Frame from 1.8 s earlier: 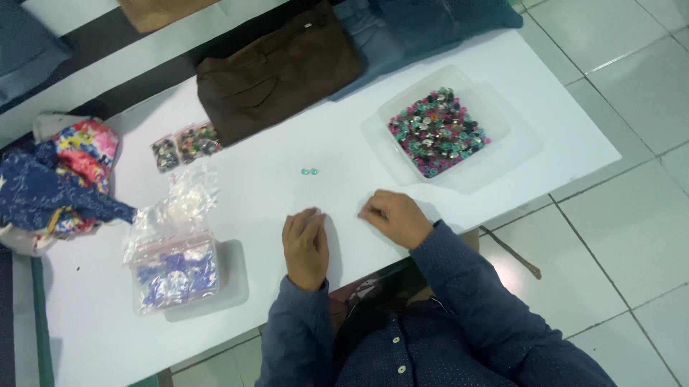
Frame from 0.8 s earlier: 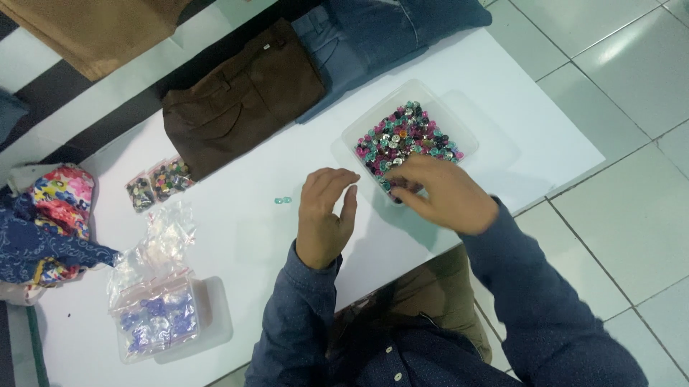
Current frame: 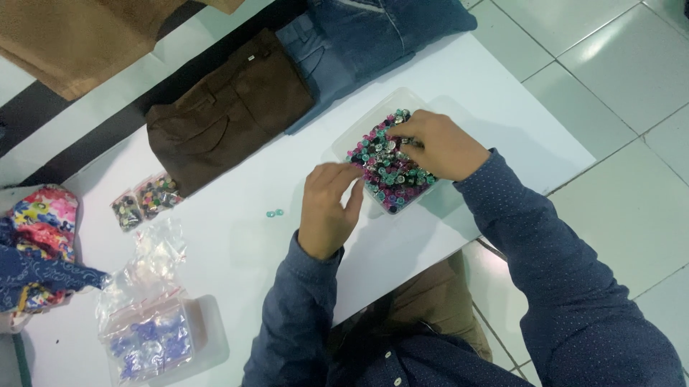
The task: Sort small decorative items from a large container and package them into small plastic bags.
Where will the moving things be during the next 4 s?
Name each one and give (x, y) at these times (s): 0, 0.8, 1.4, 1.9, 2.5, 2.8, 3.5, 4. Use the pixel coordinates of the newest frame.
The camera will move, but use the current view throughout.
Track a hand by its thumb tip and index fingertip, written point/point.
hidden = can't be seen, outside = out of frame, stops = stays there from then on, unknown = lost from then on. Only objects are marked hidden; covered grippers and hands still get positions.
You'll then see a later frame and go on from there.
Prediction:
teal button: hidden hidden hidden (358, 165) (294, 210) (271, 225) (270, 233) (264, 237)
teal button: hidden hidden hidden (369, 161) (283, 222) (277, 225) (278, 232) (274, 236)
left hand: (360, 180)/(366, 174) (395, 145)/(395, 135) (370, 158)/(373, 149) (358, 167)/(360, 157) (263, 235)/(264, 229) (268, 232)/(270, 227) (269, 238)/(263, 223) (262, 242)/(258, 232)
right hand: (401, 144)/(388, 132) (411, 135)/(392, 116) (393, 148)/(382, 140) (366, 168)/(365, 158) (285, 231)/(277, 221) (277, 231)/(273, 223) (280, 241)/(272, 224) (279, 244)/(275, 227)

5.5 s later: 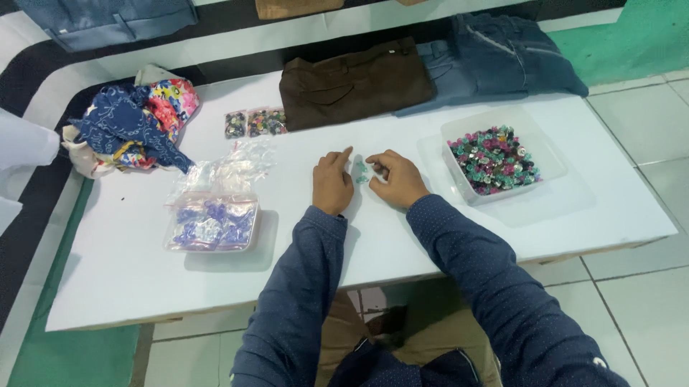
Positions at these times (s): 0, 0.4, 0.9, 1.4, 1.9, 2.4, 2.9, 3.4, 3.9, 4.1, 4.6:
left hand: (341, 174)/(351, 153) (349, 174)/(356, 167) (350, 176)/(359, 165) (349, 180)/(357, 165) (357, 179)/(359, 172) (351, 177)/(352, 152) (358, 176)/(357, 169) (354, 173)/(358, 161) (357, 173)/(357, 166) (358, 173)/(357, 170) (384, 199)/(380, 209)
right hand: (373, 179)/(367, 164) (372, 170)/(367, 164) (372, 170)/(368, 163) (374, 180)/(367, 162) (368, 173)/(364, 167) (372, 177)/(369, 156) (372, 174)/(369, 166) (370, 173)/(367, 160) (374, 171)/(369, 163) (373, 170)/(369, 165) (400, 209)/(399, 197)

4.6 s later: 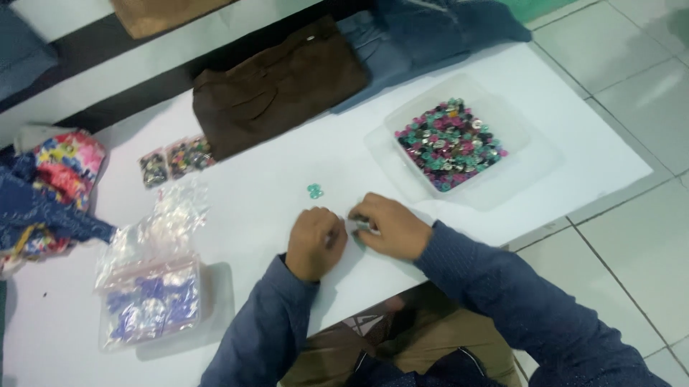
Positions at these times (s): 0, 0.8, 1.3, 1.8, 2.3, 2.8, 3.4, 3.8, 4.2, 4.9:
teal button: hidden hidden hidden hidden hidden hidden (434, 115) (433, 113) (386, 125) (309, 198)
teal button: hidden hidden hidden hidden hidden hidden (442, 110) (442, 108) (391, 120) (319, 190)
left hand: (338, 224)/(335, 238) (430, 144)/(441, 135) (421, 125)/(439, 117) (445, 120)/(447, 97) (436, 121)/(440, 111) (428, 122)/(433, 114) (431, 121)/(435, 108) (433, 120)/(432, 105) (385, 136)/(386, 126) (306, 206)/(308, 200)
right hand: (357, 233)/(353, 218) (493, 149)/(487, 135) (441, 159)/(442, 151) (458, 114)/(452, 85) (453, 113)/(449, 104) (451, 121)/(444, 118) (443, 115)/(436, 102) (444, 112)/(435, 98) (397, 129)/(389, 120) (323, 192)/(316, 187)

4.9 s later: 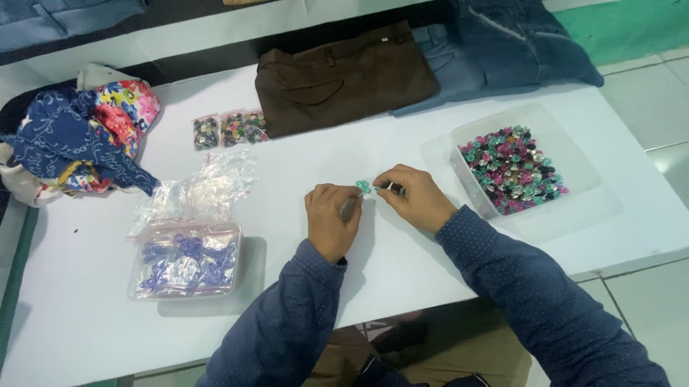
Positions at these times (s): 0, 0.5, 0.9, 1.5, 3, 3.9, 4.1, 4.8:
left hand: (357, 201)/(361, 195) (358, 203)/(360, 197) (358, 201)/(358, 199) (355, 202)/(356, 200) (395, 256)/(392, 271) (511, 179)/(525, 167) (506, 155)/(518, 149) (491, 143)/(490, 149)
right hand: (380, 191)/(374, 185) (373, 199)/(368, 191) (370, 200)/(368, 190) (373, 199)/(369, 194) (429, 255)/(431, 255) (607, 230)/(603, 211) (583, 176)/(580, 158) (539, 156)/(534, 160)

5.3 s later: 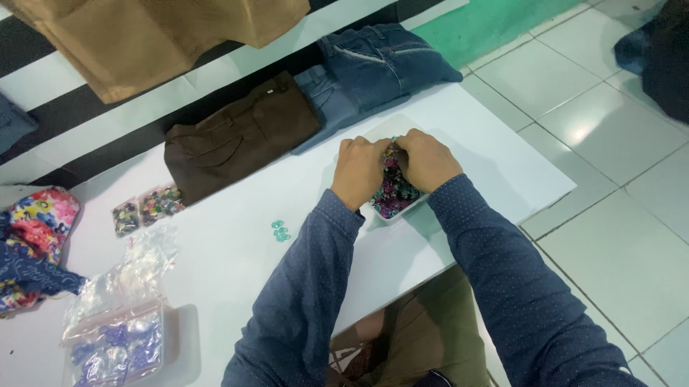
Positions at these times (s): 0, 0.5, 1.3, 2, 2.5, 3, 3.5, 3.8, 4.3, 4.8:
teal button: hidden (370, 163) (259, 243) (265, 243) (267, 243) (269, 244) (266, 244) (268, 246) (267, 247) (264, 252)
teal button: hidden (395, 139) (295, 232) (282, 238) (279, 238) (277, 241) (278, 247) (277, 246) (271, 247) (271, 247)
left hand: (374, 159)/(387, 145) (369, 168)/(375, 153) (259, 244)/(262, 236) (262, 248)/(265, 241) (267, 252)/(266, 244) (269, 252)/(267, 243) (269, 251)/(265, 241) (268, 253)/(266, 244) (267, 251)/(266, 243) (248, 270)/(245, 259)
right hand: (411, 159)/(398, 147) (393, 142)/(394, 134) (296, 236)/(291, 230) (285, 239)/(284, 236) (283, 241)/(281, 231) (280, 242)/(274, 238) (280, 250)/(276, 242) (280, 248)/(274, 239) (283, 243)/(277, 233) (262, 254)/(257, 244)

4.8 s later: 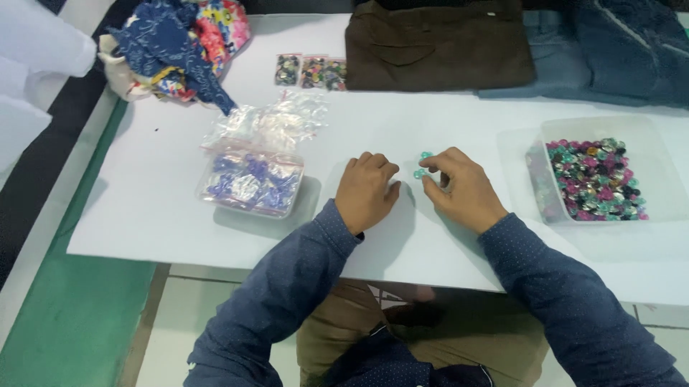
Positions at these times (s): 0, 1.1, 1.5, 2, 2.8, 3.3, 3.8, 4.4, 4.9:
small clear zip bag: hidden hidden (286, 121) (317, 119) (414, 98) (403, 111) (404, 113) (409, 124) (413, 127)
left hand: (395, 184)/(396, 172) (264, 141)/(267, 137) (263, 142)/(262, 138) (291, 125)/(287, 109) (397, 101)/(395, 114) (411, 102)/(403, 123) (409, 123)/(407, 128) (407, 129)/(408, 121) (421, 139)/(427, 107)
right hand: (424, 178)/(422, 167) (286, 140)/(287, 120) (296, 128)/(296, 126) (333, 108)/(328, 107) (422, 114)/(428, 97) (412, 122)/(410, 120) (420, 124)/(416, 109) (420, 117)/(416, 115) (421, 122)/(421, 115)

